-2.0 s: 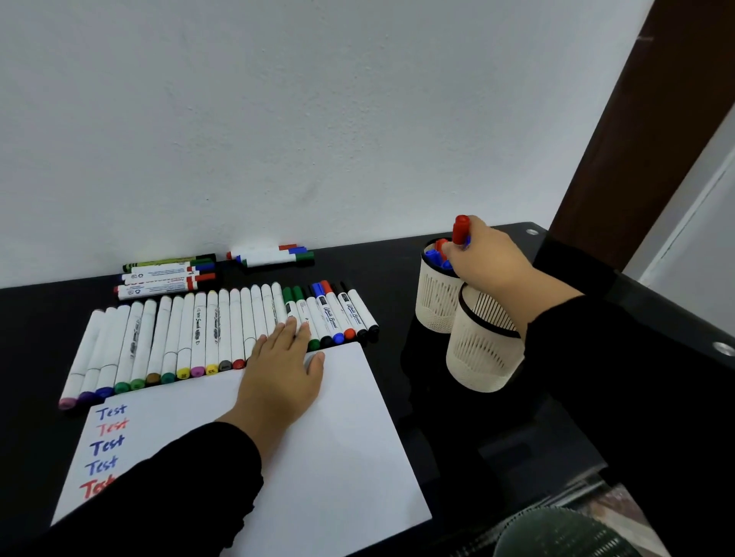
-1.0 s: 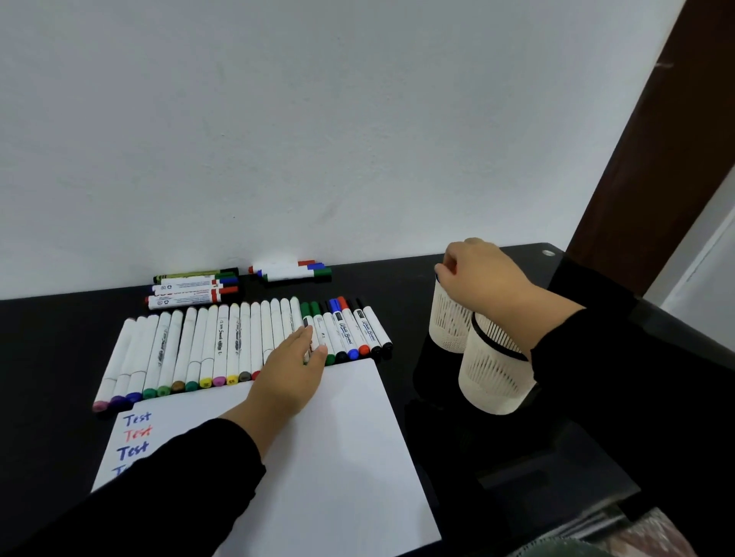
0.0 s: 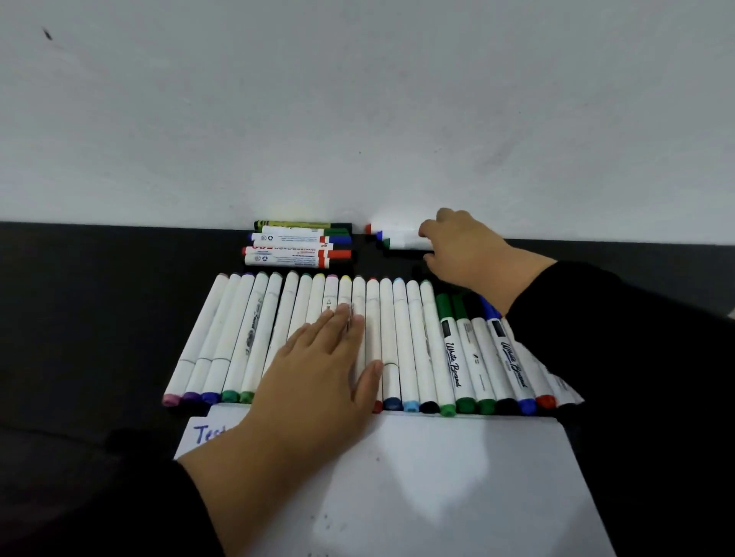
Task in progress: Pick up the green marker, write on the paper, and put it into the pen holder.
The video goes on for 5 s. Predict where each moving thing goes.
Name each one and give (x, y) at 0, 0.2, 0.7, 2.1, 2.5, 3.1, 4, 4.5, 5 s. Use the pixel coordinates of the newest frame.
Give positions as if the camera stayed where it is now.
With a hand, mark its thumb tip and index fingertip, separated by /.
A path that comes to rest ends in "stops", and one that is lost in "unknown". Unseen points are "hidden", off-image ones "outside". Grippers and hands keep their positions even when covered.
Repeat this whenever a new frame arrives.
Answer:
green whiteboard marker: (413, 243) (414, 245) (419, 240) (294, 488) (257, 514) (272, 482) (325, 469) (283, 502) (278, 502)
left hand: (374, 364)/(364, 285) (380, 355)/(365, 285) (383, 364)/(368, 294) outside outside outside outside/(80, 546) (75, 535)/(114, 504) (84, 535)/(124, 505)
right hand: (427, 247)/(426, 227) (436, 245)/(428, 232) (434, 243)/(429, 227) (211, 512)/outside (155, 520)/outside (209, 508)/outside (196, 522)/(224, 553) (182, 524)/outside (178, 530)/outside

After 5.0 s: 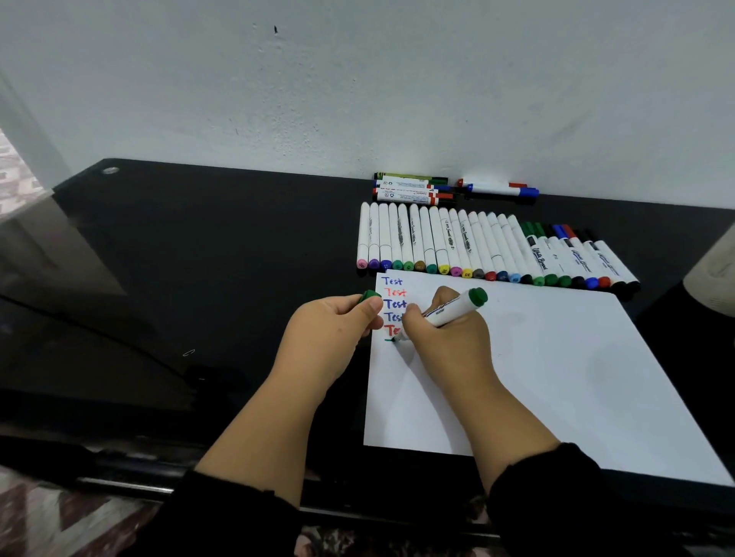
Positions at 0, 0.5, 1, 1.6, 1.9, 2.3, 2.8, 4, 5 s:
green whiteboard marker: (444, 314) (452, 311) (456, 313) (463, 310) (461, 310) (492, 293) (493, 298) (517, 287) outside
left hand: (374, 290)/(374, 292) (380, 293)/(379, 293) (380, 293)/(380, 293) (381, 296)/(381, 298) (383, 296)/(384, 295) (416, 326)/(408, 309) (456, 317)/(458, 326) (476, 303)/(486, 310) (603, 261)/(576, 231)
right hand: (410, 302)/(433, 323) (417, 303)/(441, 322) (425, 306)/(446, 323) (434, 305)/(456, 321) (431, 310)/(455, 321) (453, 285)/(485, 298) (476, 271)/(487, 293) (531, 254)/(521, 277) outside

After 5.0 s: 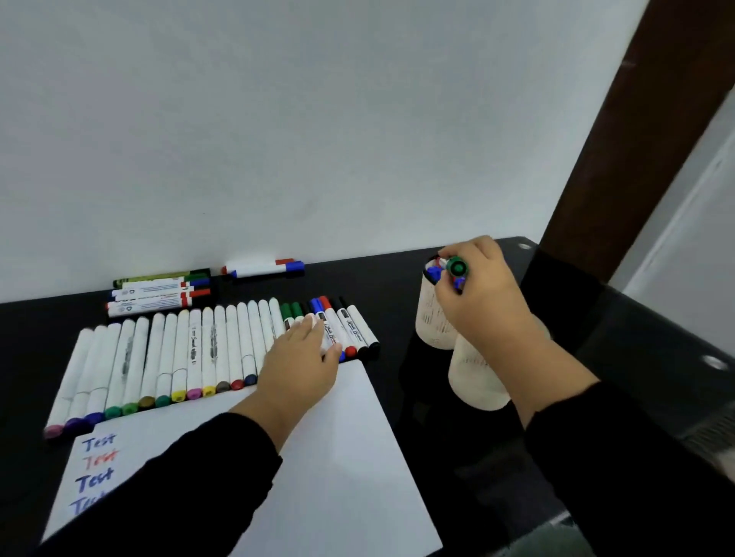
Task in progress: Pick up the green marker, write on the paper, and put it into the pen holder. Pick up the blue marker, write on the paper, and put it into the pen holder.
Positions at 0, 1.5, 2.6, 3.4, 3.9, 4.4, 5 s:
blue whiteboard marker: (266, 270) (266, 270) (266, 270) (261, 271) (266, 266) (255, 298) (194, 421)
left hand: (338, 336)/(319, 309) (342, 339)/(320, 311) (242, 335)/(228, 304) (246, 336)/(226, 299) (247, 340)/(227, 308) (244, 339)/(227, 310) (165, 498)/(164, 468)
right hand: (444, 273)/(440, 252) (462, 260)/(466, 270) (278, 272)/(284, 269) (278, 266)/(271, 259) (278, 263)/(274, 253) (251, 302)/(255, 293) (157, 397)/(191, 434)

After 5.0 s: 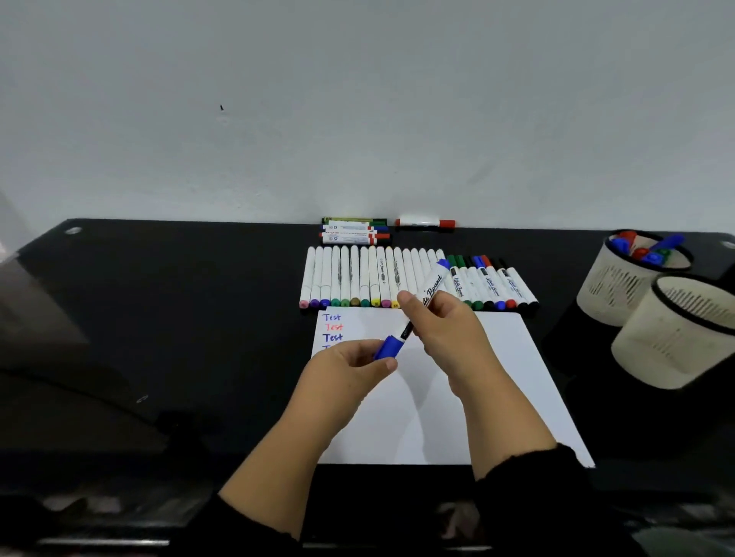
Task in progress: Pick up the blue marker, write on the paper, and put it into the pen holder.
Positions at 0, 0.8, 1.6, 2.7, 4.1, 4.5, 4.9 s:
blue whiteboard marker: (416, 310) (383, 332) (406, 320) (370, 357) (375, 359) stops
left hand: (396, 352)/(389, 337) (367, 366)/(372, 378) (335, 365)/(333, 377) (304, 344)/(303, 344) (308, 347)/(305, 342) (311, 348)/(306, 342) (317, 353)/(308, 341)
right hand: (399, 287)/(415, 317) (370, 313)/(375, 336) (398, 307)/(405, 324) (345, 345)/(359, 364) (354, 348)/(367, 366) stops

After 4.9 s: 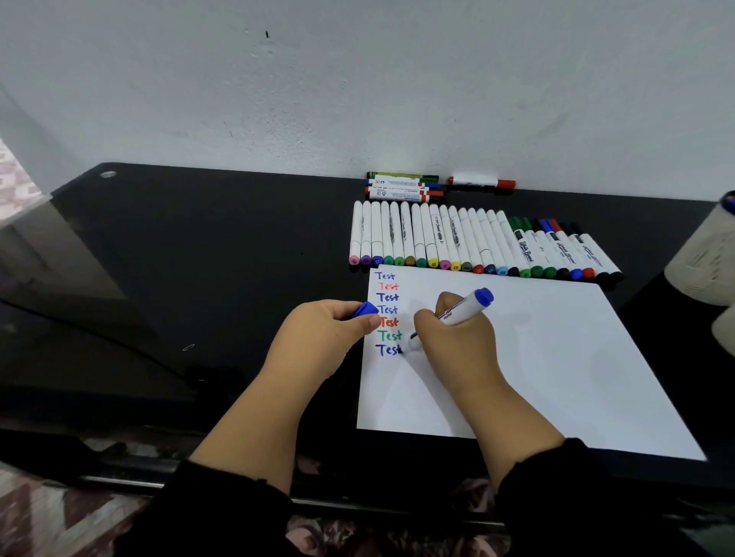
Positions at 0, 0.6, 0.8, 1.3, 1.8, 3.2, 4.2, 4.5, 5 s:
blue whiteboard marker: (450, 317) (453, 306) (456, 297) (480, 295) (490, 277) outside outside outside outside
left hand: (379, 309)/(364, 296) (413, 338)/(409, 319) (421, 321)/(414, 311) (434, 310)/(440, 308) (443, 296)/(449, 292) (585, 261)/(558, 234) (575, 263)/(555, 236) (575, 262)/(554, 235) (576, 252)/(553, 233)
right hand: (423, 309)/(447, 325) (434, 294)/(452, 303) (434, 264)/(444, 298) (466, 281)/(480, 289) (484, 245)/(471, 270) outside outside outside outside

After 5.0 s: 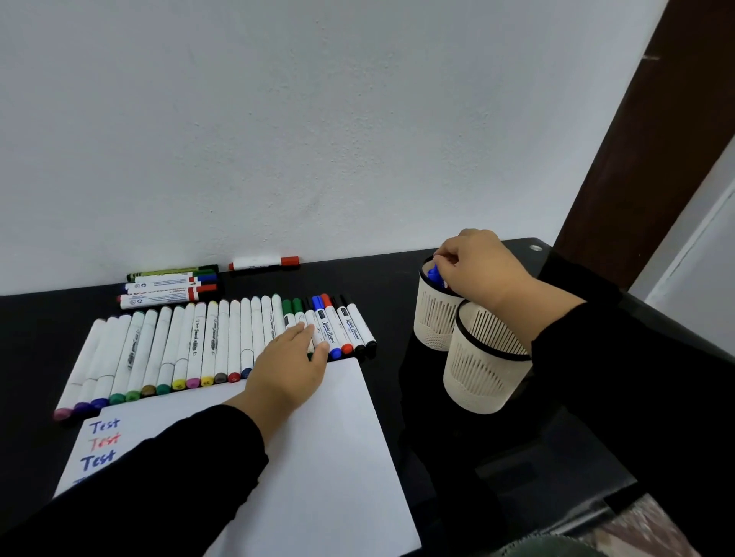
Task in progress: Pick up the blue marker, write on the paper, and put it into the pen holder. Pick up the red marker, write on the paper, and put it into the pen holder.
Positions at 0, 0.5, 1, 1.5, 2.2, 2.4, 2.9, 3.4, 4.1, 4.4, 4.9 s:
red whiteboard marker: (264, 263) (264, 263) (264, 263) (256, 263) (237, 260) (203, 282) (158, 386) (149, 433) (144, 433) (140, 431) (115, 446)
left hand: (323, 336)/(310, 315) (252, 316)/(243, 293) (234, 317)/(219, 284) (234, 318)/(220, 284) (236, 306)/(227, 287) (219, 325)/(229, 322) (141, 458)/(150, 460) (108, 498)/(131, 509) (113, 491)/(105, 508) (104, 493)/(120, 509) (69, 504)/(92, 527)
right hand: (439, 249)/(434, 252) (323, 245)/(334, 252) (266, 262)/(264, 249) (268, 256)/(261, 250) (234, 263)/(236, 256) (201, 288)/(197, 287) (153, 383)/(147, 399) (124, 403)/(130, 437) (134, 406)/(136, 435) (133, 414)/(131, 435) (113, 421)/(112, 442)

